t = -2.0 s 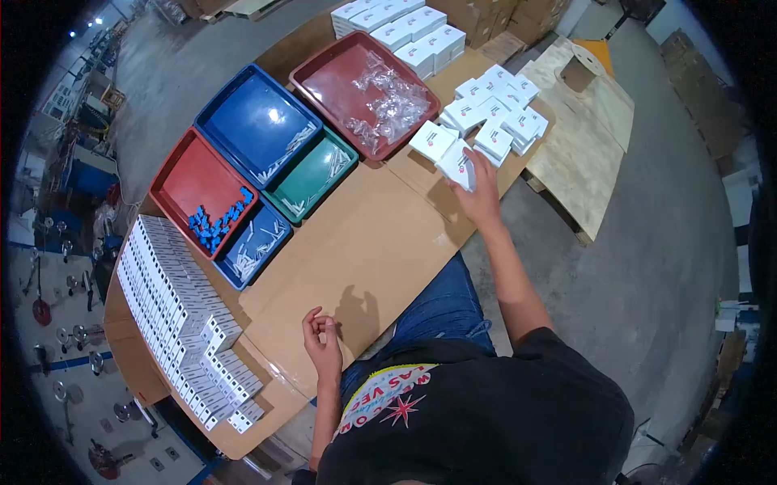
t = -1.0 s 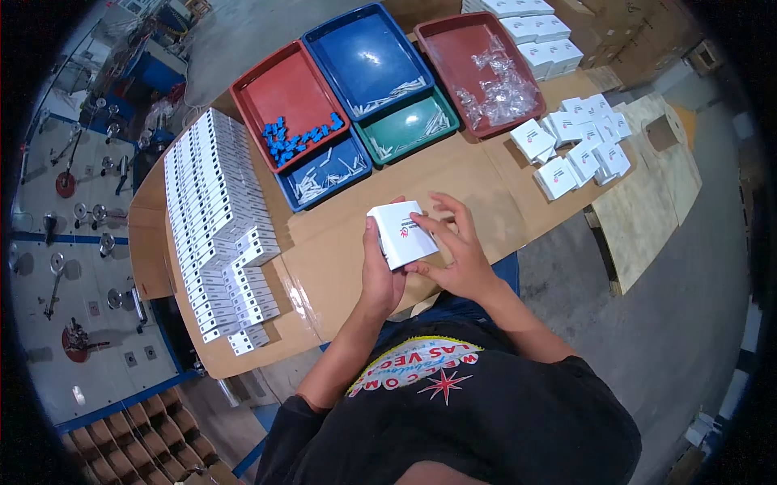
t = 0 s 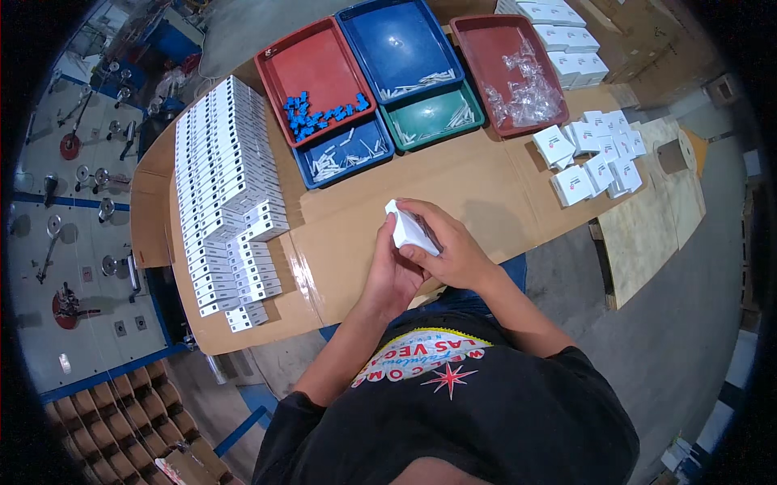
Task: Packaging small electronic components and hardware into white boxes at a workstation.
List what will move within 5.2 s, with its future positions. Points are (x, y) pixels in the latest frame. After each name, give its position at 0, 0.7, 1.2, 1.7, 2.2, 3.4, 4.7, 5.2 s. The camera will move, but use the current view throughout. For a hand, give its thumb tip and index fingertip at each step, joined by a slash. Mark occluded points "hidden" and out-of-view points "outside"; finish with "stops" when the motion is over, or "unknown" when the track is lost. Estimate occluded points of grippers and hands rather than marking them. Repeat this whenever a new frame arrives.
white plastic box base: (409, 232) (408, 228) (403, 234) (395, 233) (380, 236) (389, 251) (364, 268) (360, 265)
white box lid with logo: (414, 228) (412, 225) (409, 231) (405, 230) (388, 232) (391, 247) (368, 263) (363, 261)
left hand: (386, 215)/(423, 215) (394, 227)/(415, 218) (393, 237)/(415, 225) (427, 272)/(370, 198) (413, 264)/(353, 196) (334, 237)/(380, 217) (354, 246)/(394, 242) (327, 241)/(369, 230)
right hand: (403, 249)/(402, 205) (404, 247)/(393, 213) (411, 255)/(396, 217) (417, 245)/(402, 185) (397, 268)/(385, 206) (405, 283)/(383, 218) (371, 276)/(375, 255) (363, 281)/(354, 232)

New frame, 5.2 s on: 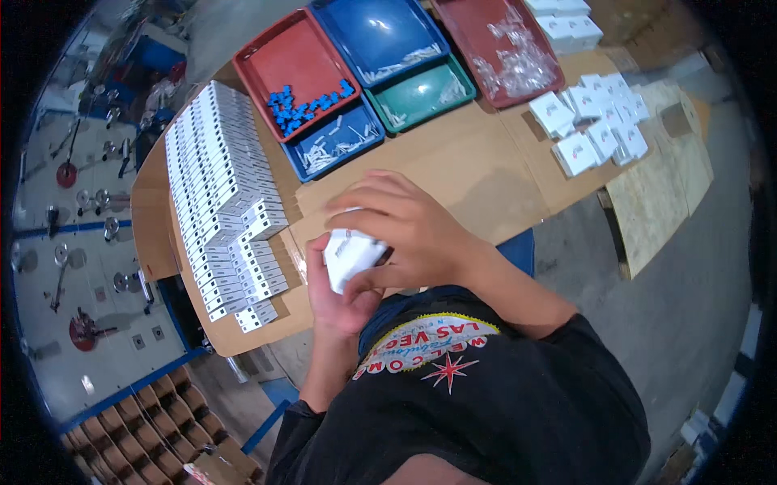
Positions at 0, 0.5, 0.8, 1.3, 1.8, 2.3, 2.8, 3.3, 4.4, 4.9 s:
white plastic box base: (352, 259) (352, 253) (354, 255) (350, 239) (359, 238) (366, 240) (354, 235) (367, 240) (374, 241) (363, 240)
white box lid with logo: (354, 255) (362, 252) (363, 252) (357, 235) (363, 234) (371, 234) (361, 228) (373, 234) (375, 235) (366, 233)
left hand: (319, 237)/(360, 221) (327, 272)/(349, 214) (350, 284)/(343, 216) (349, 282)/(336, 205) (367, 270)/(346, 212) (374, 261)/(356, 222) (323, 228)/(350, 202) (356, 238)/(386, 217) (329, 228)/(390, 210) (341, 238)/(379, 212)
right hand: (355, 276)/(339, 227) (373, 269)/(366, 197) (363, 278)/(359, 210) (364, 270)/(355, 201) (366, 259)/(352, 222) (377, 253)/(365, 228) (370, 270)/(359, 199) (371, 275)/(346, 224) (385, 276)/(357, 208) (375, 255)/(342, 227)

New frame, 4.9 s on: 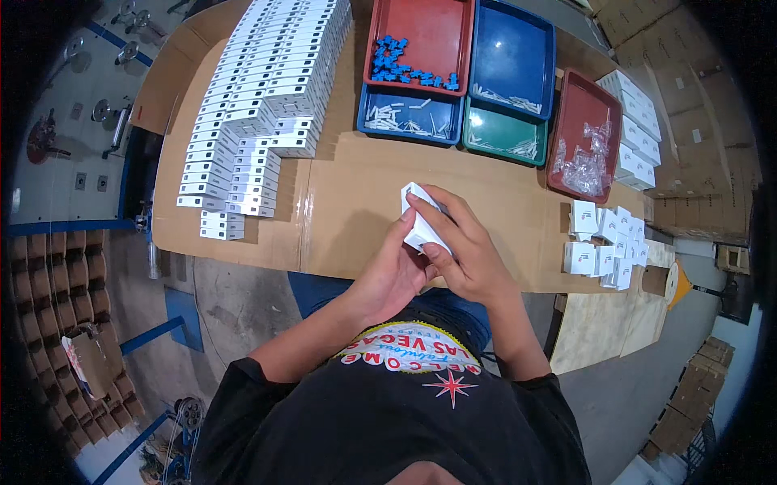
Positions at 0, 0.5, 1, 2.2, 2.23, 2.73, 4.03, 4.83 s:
white box lid with logo: (427, 218) (425, 226) (424, 231) (425, 229) (425, 229) (425, 227) (424, 217) (442, 213)
left hand: (402, 208)/(441, 207) (405, 214)/(441, 216) (406, 218)/(439, 220) (417, 231)/(435, 217) (416, 231)/(435, 217) (386, 209)/(435, 215) (381, 180)/(438, 202) (413, 202)/(450, 205)
right hand: (426, 243)/(413, 200) (430, 245)/(414, 209) (432, 247)/(417, 213) (430, 249)/(416, 220) (430, 249)/(416, 220) (460, 245)/(445, 189) (439, 265)/(436, 191) (429, 248)/(438, 184)

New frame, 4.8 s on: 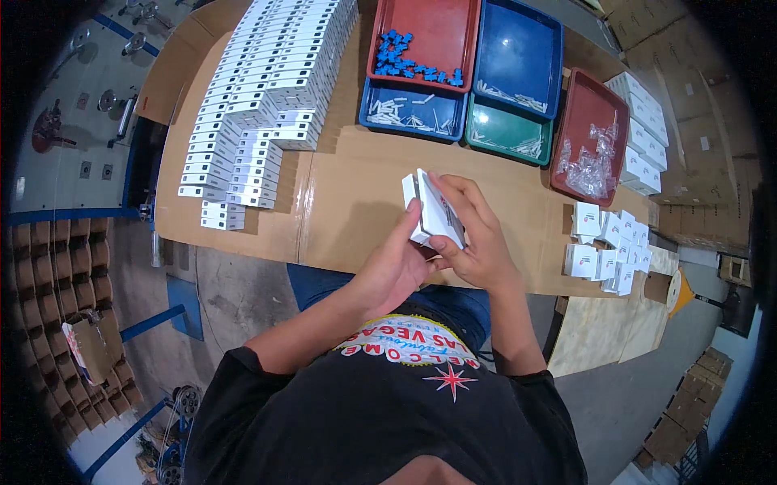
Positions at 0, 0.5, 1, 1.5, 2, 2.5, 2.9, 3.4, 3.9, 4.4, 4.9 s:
white plastic box base: (424, 212) (420, 217) (420, 217) (421, 225) (431, 244) (434, 255) (440, 254) (433, 228) (443, 239) (442, 241) (435, 239)
white box lid with logo: (438, 210) (434, 215) (435, 213) (432, 221) (438, 240) (441, 246) (450, 245) (446, 227) (454, 238) (454, 239) (445, 236)
left hand: (408, 197)/(448, 202) (410, 207)/(445, 206) (427, 229)/(418, 188) (433, 260)/(408, 176) (435, 270)/(431, 215) (436, 277)/(431, 230) (437, 277)/(434, 230) (436, 243)/(431, 194) (447, 255)/(448, 214) (443, 256)/(452, 225) (422, 230)/(451, 227)
right hand: (423, 244)/(434, 180) (425, 245)/(427, 190) (439, 261)/(441, 182) (427, 240)/(425, 182) (441, 236)/(422, 194) (451, 240)/(421, 209) (461, 246)/(426, 209) (442, 273)/(442, 197) (440, 294)/(436, 212) (452, 286)/(436, 217) (443, 276)/(431, 209)

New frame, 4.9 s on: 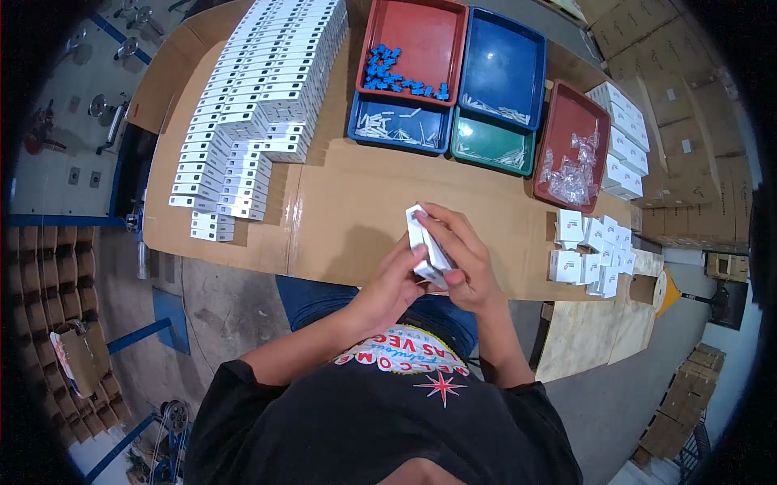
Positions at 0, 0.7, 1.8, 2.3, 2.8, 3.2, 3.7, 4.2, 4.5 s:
white plastic box base: (425, 247) (407, 237) (402, 240) (390, 219) (393, 220) (392, 220) (392, 220) (386, 221) (384, 220)
white box lid with logo: (436, 244) (420, 233) (466, 211) (447, 222) stops
left hand: (412, 239)/(439, 236) (394, 225)/(433, 232) (390, 237)/(394, 221) (389, 245)/(370, 192) (386, 242)/(375, 197) (383, 245)/(369, 201) (385, 245)/(370, 201) (372, 244)/(362, 203) (370, 242)/(362, 202)
right hand: (435, 281)/(421, 218) (413, 268)/(415, 217) (492, 211)/(471, 206) (448, 250)/(473, 226) (432, 248)/(449, 230) (432, 249)/(452, 230) (436, 246)/(458, 228) (566, 195)/(570, 188) (565, 197)/(565, 191)

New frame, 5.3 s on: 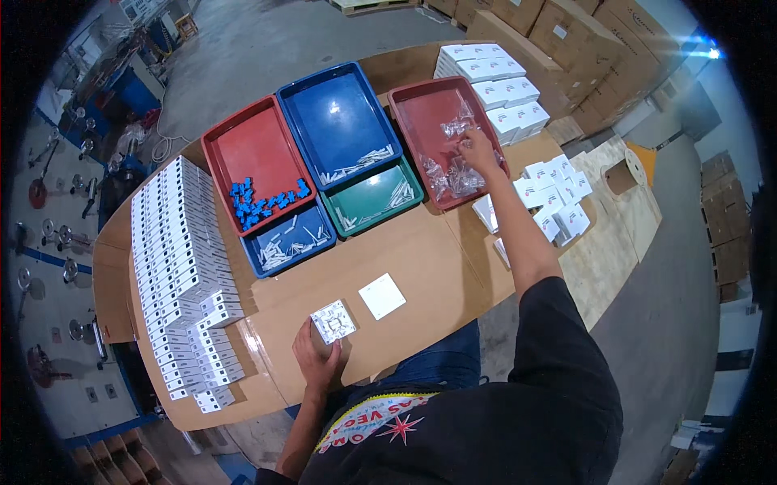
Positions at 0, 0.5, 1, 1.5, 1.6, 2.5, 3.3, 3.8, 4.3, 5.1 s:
small clear plastic bag: (456, 144) (431, 198) (379, 320) (351, 325) (352, 325) (357, 329) (349, 343) (367, 336) (367, 342) (343, 335)
left hand: (335, 345)/(309, 320) (348, 324)/(335, 306) (372, 320)/(372, 313) (356, 329)/(345, 309) (358, 331)/(349, 310) (355, 332)/(352, 330) (347, 330)/(349, 325) (357, 326)/(370, 333) (356, 330)/(373, 335) (338, 326)/(350, 325)
right hand: (461, 145)/(460, 137) (436, 200)/(433, 187) (387, 310)/(381, 307) (369, 320)/(367, 317) (368, 320)/(365, 317) (362, 335)/(364, 334) (362, 348)/(358, 341) (365, 336)/(363, 331) (366, 333)/(359, 329) (401, 209)/(399, 202)

